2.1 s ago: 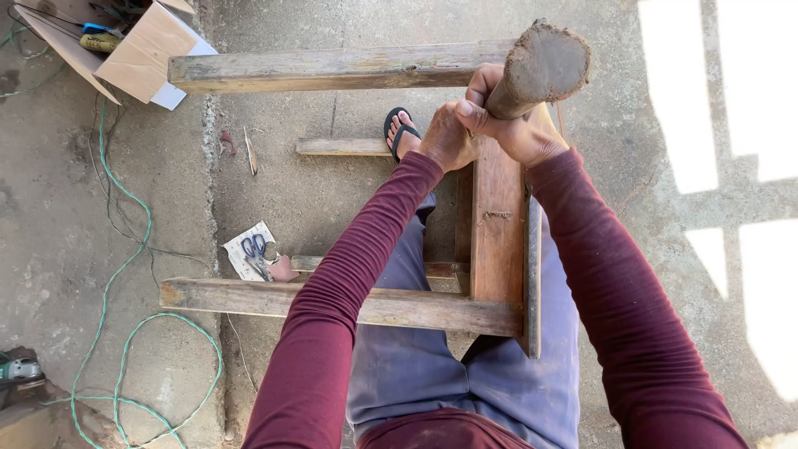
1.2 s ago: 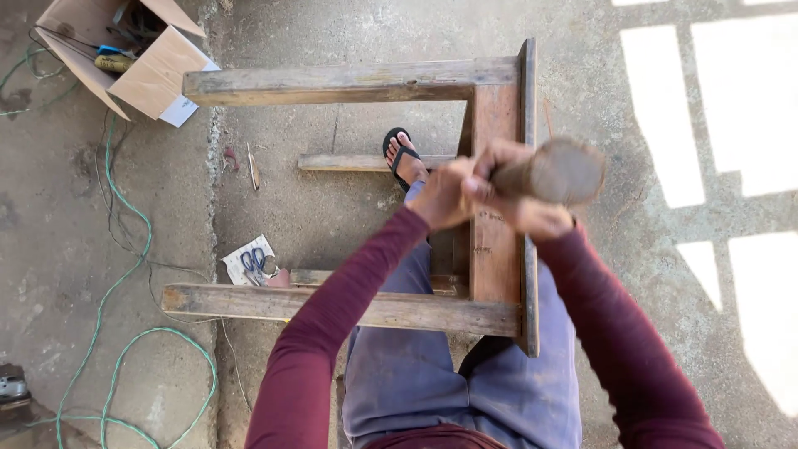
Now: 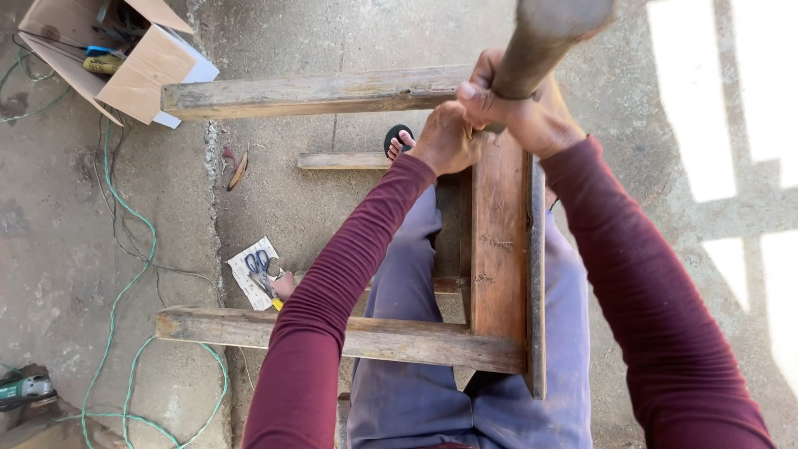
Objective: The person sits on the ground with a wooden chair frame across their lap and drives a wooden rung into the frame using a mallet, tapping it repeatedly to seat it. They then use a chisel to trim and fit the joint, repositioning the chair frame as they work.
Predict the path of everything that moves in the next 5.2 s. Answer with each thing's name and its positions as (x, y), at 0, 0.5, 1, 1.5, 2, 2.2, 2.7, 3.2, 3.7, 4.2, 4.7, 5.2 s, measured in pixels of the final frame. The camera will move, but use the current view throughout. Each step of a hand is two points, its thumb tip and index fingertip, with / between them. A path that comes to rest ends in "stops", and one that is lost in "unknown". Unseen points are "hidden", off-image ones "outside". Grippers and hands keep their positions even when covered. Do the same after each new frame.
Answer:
large chisel with wooden handle: (517, 75) (517, 36) (520, 91) (515, 44) (507, 49) (508, 53) (506, 65) (432, 232) (295, 266) (274, 314) (314, 316) (337, 197)
wooden chair frame: (499, 218) (499, 218) (499, 218) (499, 218) (499, 218) (499, 218) (499, 218) (499, 218) (499, 204) (507, 209) (526, 206) (502, 201)
left hand: (492, 134)/(488, 124) (493, 84)/(488, 87) (490, 138)/(490, 126) (486, 86)/(481, 88) (486, 90)/(484, 84) (488, 90)/(482, 89) (483, 100)/(485, 97) (457, 199)/(457, 191) (406, 240)/(406, 231) (407, 301)/(403, 280) (444, 308)/(441, 288) (451, 177)/(450, 168)
right hand: (459, 93)/(482, 99) (464, 40)/(487, 44) (459, 109)/(486, 113) (461, 48)/(482, 52) (462, 52)/(471, 52) (462, 56)/(470, 58) (453, 67)/(477, 78) (413, 247)/(426, 195) (449, 190)/(494, 146) (449, 325)/(478, 279) (497, 331)/(509, 305) (522, 314)/(566, 271)

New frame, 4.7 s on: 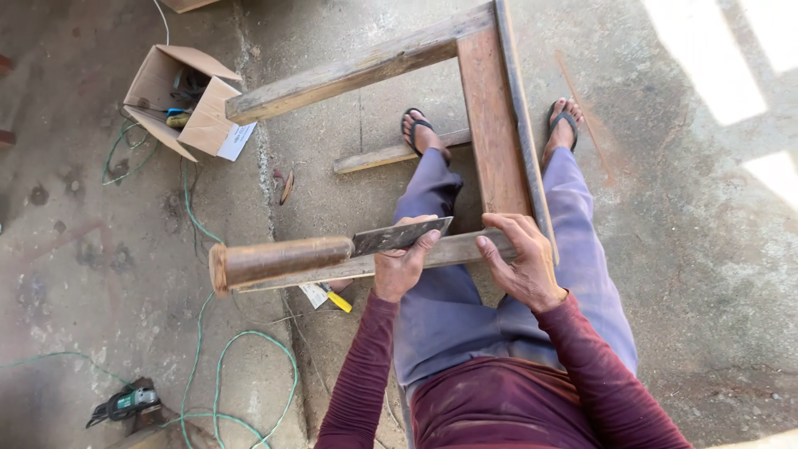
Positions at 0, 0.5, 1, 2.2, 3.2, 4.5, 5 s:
large chisel with wooden handle: (332, 251) (340, 163) (414, 60) (457, 178) (425, 230) (437, 235) (429, 305)
wooden chair frame: (494, 140) (486, 146) (490, 137) (500, 145) (502, 158) stops
left hand: (436, 232)/(433, 218) (428, 130)/(428, 125) (458, 73)/(446, 65) (478, 148)/(482, 134) (486, 197)/(494, 197) (486, 194)/(492, 184) (495, 255)/(499, 250)
right hand: (482, 241)/(487, 216) (513, 235)/(544, 190) (519, 226)/(545, 185) (524, 230)/(551, 190) (538, 224)/(554, 199) (541, 220)/(557, 196) (541, 225)/(556, 203)

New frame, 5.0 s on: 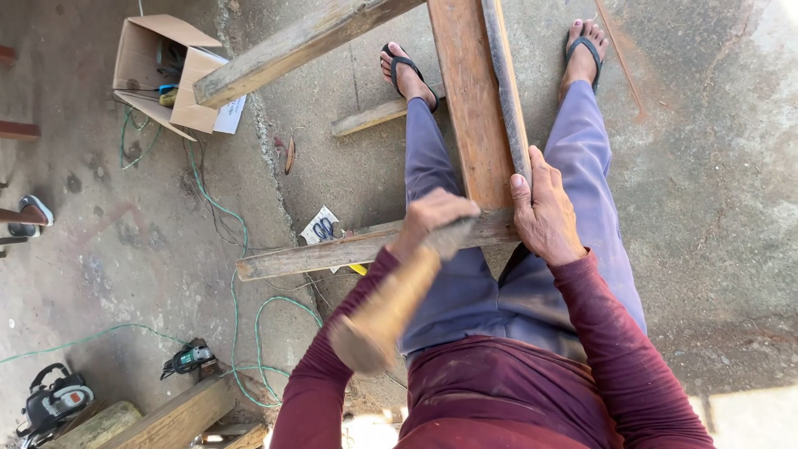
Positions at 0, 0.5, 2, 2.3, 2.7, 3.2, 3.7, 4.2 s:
large chisel with wooden handle: (409, 281) (386, 89) (384, 134) (402, 144) (418, 116) (433, 222) (407, 254) (397, 146)
wooden chair frame: (474, 106) (464, 99) (475, 113) (453, 105) stops
left hand: (472, 218)/(476, 212) (425, 73)/(425, 63) (435, 102)/(444, 92) (441, 106)/(450, 105) (452, 82)/(450, 68) (464, 161)/(463, 140) (479, 204)/(474, 173) (408, 92)/(396, 65)
right hand: (518, 178)/(536, 148) (510, 175)/(525, 143) (517, 185)/(533, 153) (489, 186)/(526, 128) (380, 143)/(353, 63) (377, 214)/(390, 199) (362, 237)/(386, 228) (387, 175)/(384, 146)

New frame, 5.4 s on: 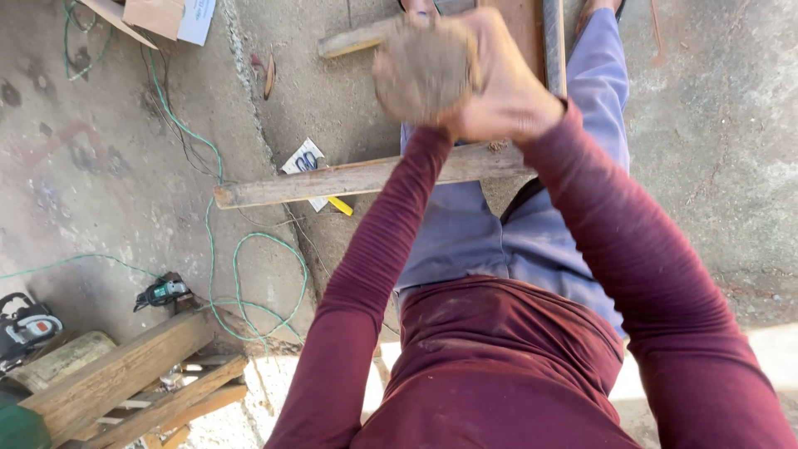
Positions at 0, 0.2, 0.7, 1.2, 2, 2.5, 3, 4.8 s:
large chisel with wooden handle: (426, 75) (452, 176) (388, 234) (402, 216) (402, 192) (456, 283) (417, 175) outside
left hand: (466, 114)/(484, 85) (459, 140)/(496, 111) (497, 151)/(488, 147) (500, 145)/(485, 142) (503, 116)/(487, 112) (480, 255)/(526, 205) (416, 135)/(456, 89) outside
right hand: (407, 113)/(397, 68) (406, 189)/(440, 168) (356, 220)/(391, 204) (376, 205)/(409, 193) (378, 173)/(413, 165) (419, 264)/(446, 254) (381, 157)/(403, 151) unknown

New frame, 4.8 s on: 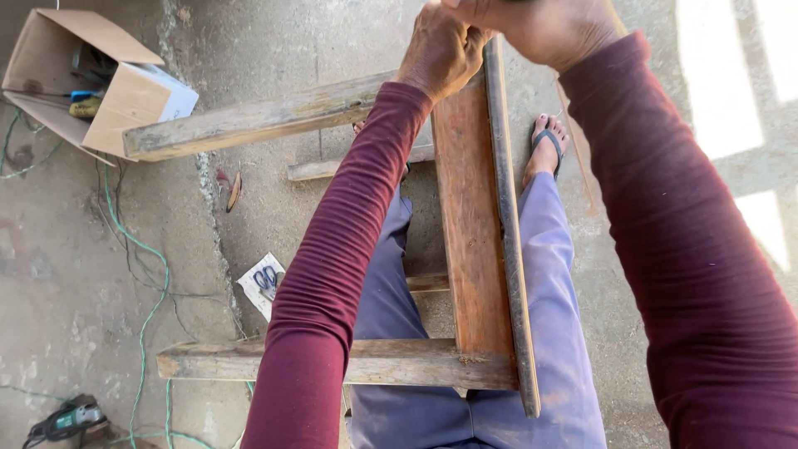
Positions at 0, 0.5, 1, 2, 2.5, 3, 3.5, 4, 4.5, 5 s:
large chisel with wooden handle: (489, 15) (503, 44) (521, 80) (538, 271) (557, 327) (555, 383) outside outside (544, 339) outside
left hand: (490, 26)/(474, 43) (495, 33)/(497, 30) (484, 81)/(478, 74) (511, 219)/(503, 210) (520, 257)/(515, 247) (514, 303)/(509, 290) (527, 360)/(524, 347) (526, 352)/(525, 351) (504, 293)/(506, 289) (523, 394)/(518, 377)

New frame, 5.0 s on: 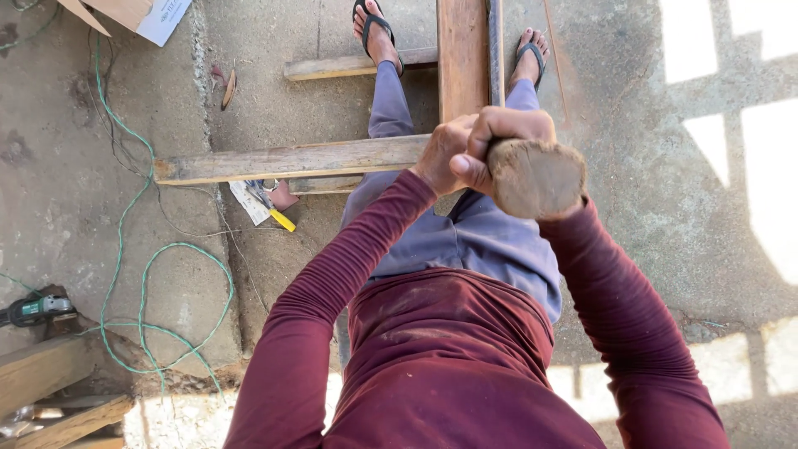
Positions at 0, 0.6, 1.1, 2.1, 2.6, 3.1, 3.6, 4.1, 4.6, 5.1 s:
large chisel with wooden handle: (514, 165) (530, 85) (535, 137) (556, 166) (468, 228) (415, 155) (430, 173) (431, 145) (444, 160) (450, 150)
left hand: (499, 158)/(496, 139) (492, 90)/(494, 81) (497, 143)/(493, 130) (507, 150)/(507, 135) (484, 170)/(496, 152) (421, 120)/(475, 111) (487, 147)/(510, 136) (471, 128)/(485, 90) (492, 118)/(510, 82) (487, 125)/(510, 92)
right hand: (450, 171)/(486, 165) (467, 86)/(500, 86) (475, 141)/(505, 139) (488, 149)/(512, 152) (429, 200)/(455, 192) (396, 126)/(419, 121) (405, 142)/(432, 144) (419, 99)/(445, 103) (418, 133)/(443, 136) (423, 130)/(450, 129)

